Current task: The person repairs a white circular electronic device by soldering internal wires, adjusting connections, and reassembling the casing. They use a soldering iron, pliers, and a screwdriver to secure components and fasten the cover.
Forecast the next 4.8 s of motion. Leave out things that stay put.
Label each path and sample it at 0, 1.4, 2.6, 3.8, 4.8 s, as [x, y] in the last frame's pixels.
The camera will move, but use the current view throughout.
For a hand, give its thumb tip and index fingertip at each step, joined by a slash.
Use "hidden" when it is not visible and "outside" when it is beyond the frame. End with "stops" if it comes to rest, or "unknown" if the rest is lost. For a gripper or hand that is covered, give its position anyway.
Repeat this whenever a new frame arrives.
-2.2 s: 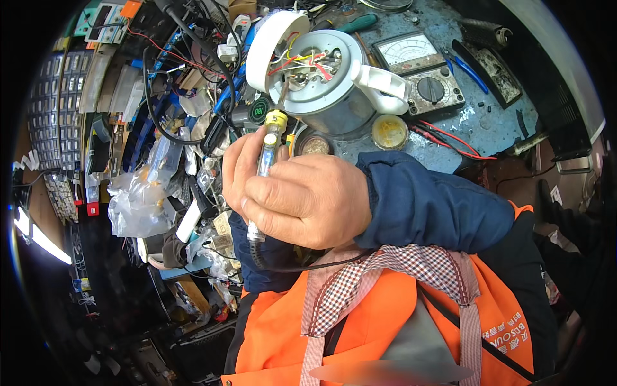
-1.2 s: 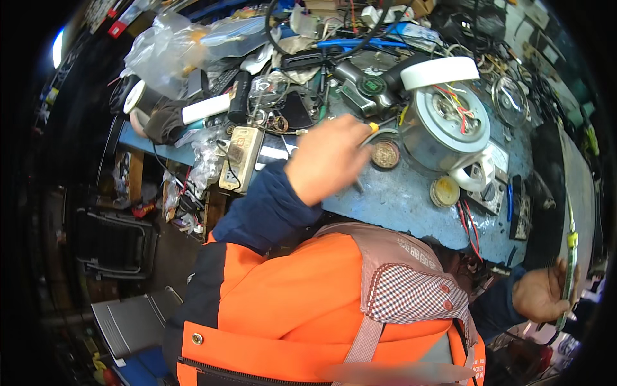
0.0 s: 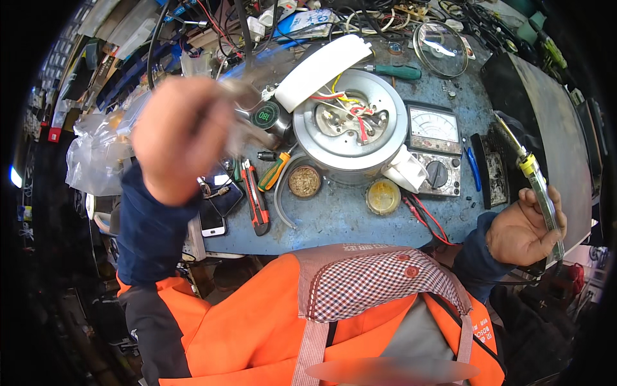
soldering iron with clear handle and yellow collar: [535, 179] [517, 175] [330, 196] [329, 192] [340, 193]
gray cloth rag: [234, 121] [261, 126] hidden hidden hidden
left hand: [216, 102]/[218, 84] [264, 111]/[265, 96] [305, 134]/[325, 57] [309, 137]/[330, 65] [308, 135]/[329, 63]
right hand: [557, 242]/[562, 210] [550, 244]/[560, 206] [331, 242]/[319, 233] [324, 229]/[323, 228] [334, 230]/[334, 235]

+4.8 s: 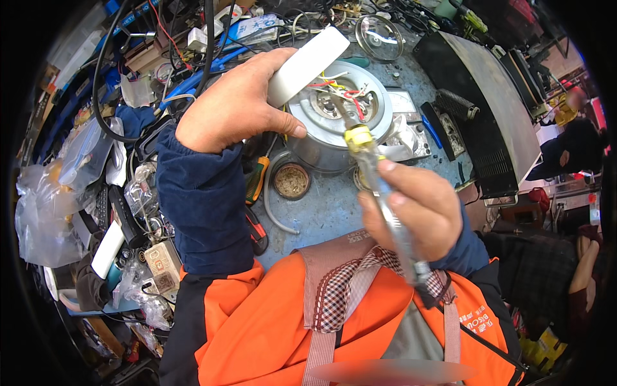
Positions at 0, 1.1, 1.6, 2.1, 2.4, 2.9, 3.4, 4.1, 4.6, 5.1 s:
soldering iron with clear handle and yellow collar: [369, 162] [427, 111] [450, 114] [456, 118] [499, 129] [506, 146] [484, 129] stops
white round kettle base cover: [308, 66] [308, 68] [307, 68] [325, 48] stops
small component with thin wire leads: hidden hidden hidden [333, 80] [306, 82] [303, 77] [297, 76] [298, 73] [296, 74] [327, 72]
left hand: [293, 129]/[305, 55] [289, 133]/[300, 57] [299, 119]/[304, 45] [320, 87]/[330, 73] [293, 86]/[301, 73] [290, 84]/[299, 70] [286, 83]/[293, 69] [285, 84]/[293, 69] [280, 79]/[291, 66] [317, 76]/[321, 67]
right hand: [362, 205]/[391, 195] [456, 108]/[461, 109] [487, 118]/[481, 118] [486, 124]/[483, 122] [519, 147]/[520, 142] [513, 145]/[515, 149] [489, 133]/[492, 129] [477, 151]/[478, 137] [489, 209]/[496, 204] [444, 158]/[446, 154]

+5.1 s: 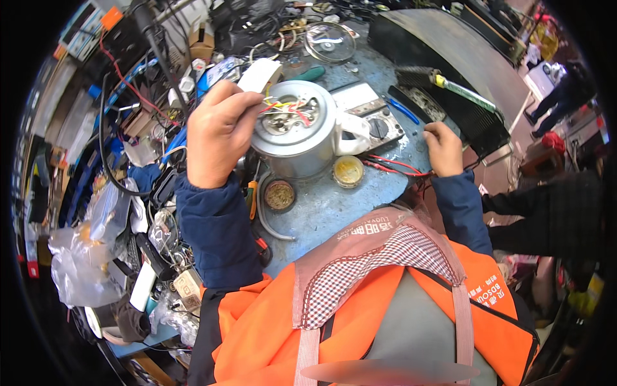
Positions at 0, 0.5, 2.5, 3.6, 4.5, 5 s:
soldering iron with clear handle and yellow collar: [451, 87] [451, 87] [451, 87] [451, 87] [481, 121] [461, 125]
small component with thin wire leads: [265, 99] [270, 99] [269, 105] [256, 129] [236, 135] [225, 141]
left hand: [258, 105]/[258, 97] [260, 109]/[260, 102] [261, 114]/[262, 106] [248, 135]/[251, 122] [223, 141]/[232, 124] [211, 148]/[220, 130]
right hand: [425, 132]/[426, 127] [298, 100]/[288, 92] [275, 100]/[270, 97] [435, 124]/[429, 117] [489, 128]/[494, 127] [463, 134]/[466, 129]

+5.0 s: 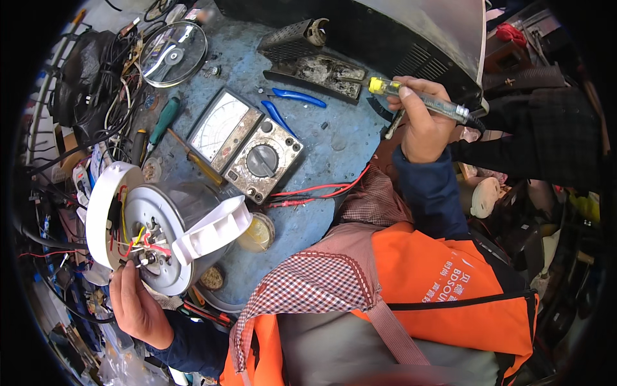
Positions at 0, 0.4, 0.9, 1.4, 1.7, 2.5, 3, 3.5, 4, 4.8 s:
soldering iron with clear handle and yellow collar: [396, 91] [399, 91] [393, 94] [396, 98] [397, 95] [204, 330] [191, 318] stops
small component with thin wire leads: [136, 262] [136, 265] [137, 265] [137, 265] [135, 262] [138, 245] hidden hidden hidden hidden
left hand: [132, 275]/[124, 263] [131, 275]/[123, 263] [132, 276]/[124, 262] [132, 276]/[124, 262] [130, 273]/[122, 260] [141, 261]/[136, 251] [139, 254]/[136, 244] [139, 251]/[135, 242] stops
right hand: [403, 91]/[406, 82] [405, 97]/[410, 86] [399, 99]/[406, 90] [406, 104]/[410, 94] [409, 103]/[412, 91] [240, 298]/[224, 313] [211, 294]/[203, 307] [211, 299]/[209, 309] [211, 301]/[206, 312] [211, 302]/[205, 313]

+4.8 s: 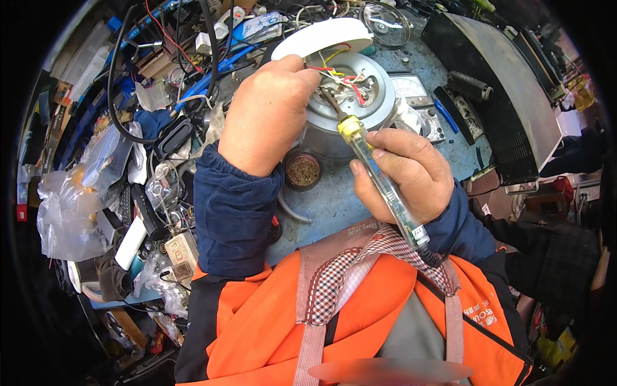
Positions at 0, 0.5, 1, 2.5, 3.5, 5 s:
soldering iron with clear handle and yellow collar: [362, 148] [363, 147] [362, 147] [524, 143] [498, 107] [498, 107]
left hand: [295, 86]/[314, 76] [294, 88]/[316, 75] [293, 88]/[316, 75] [279, 98]/[303, 81] [291, 98]/[311, 83] [287, 96]/[305, 80]
right hand: [360, 162]/[374, 156] [360, 163]/[373, 157] [359, 162]/[373, 158] [530, 153]/[532, 150] [507, 116]/[500, 114] [403, 189]/[410, 183]

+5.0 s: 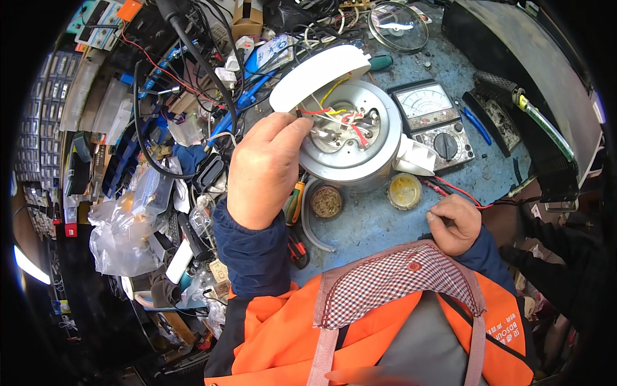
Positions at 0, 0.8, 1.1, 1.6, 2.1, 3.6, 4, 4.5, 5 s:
left hand: [295, 139]/[308, 122] [295, 134]/[296, 123] [290, 135]/[290, 128] [299, 142]/[303, 135] [305, 135]/[309, 127] [253, 124]/[249, 106] [301, 109]/[297, 96] [350, 114]/[343, 106] [358, 118]/[357, 109]
right hand: [429, 214]/[435, 210] [429, 214]/[434, 210] [429, 214]/[434, 210] [429, 214]/[434, 210] [429, 213]/[433, 209] [487, 189]/[490, 186] [482, 147]/[482, 143] [411, 93]/[393, 80] [370, 89]/[355, 87]

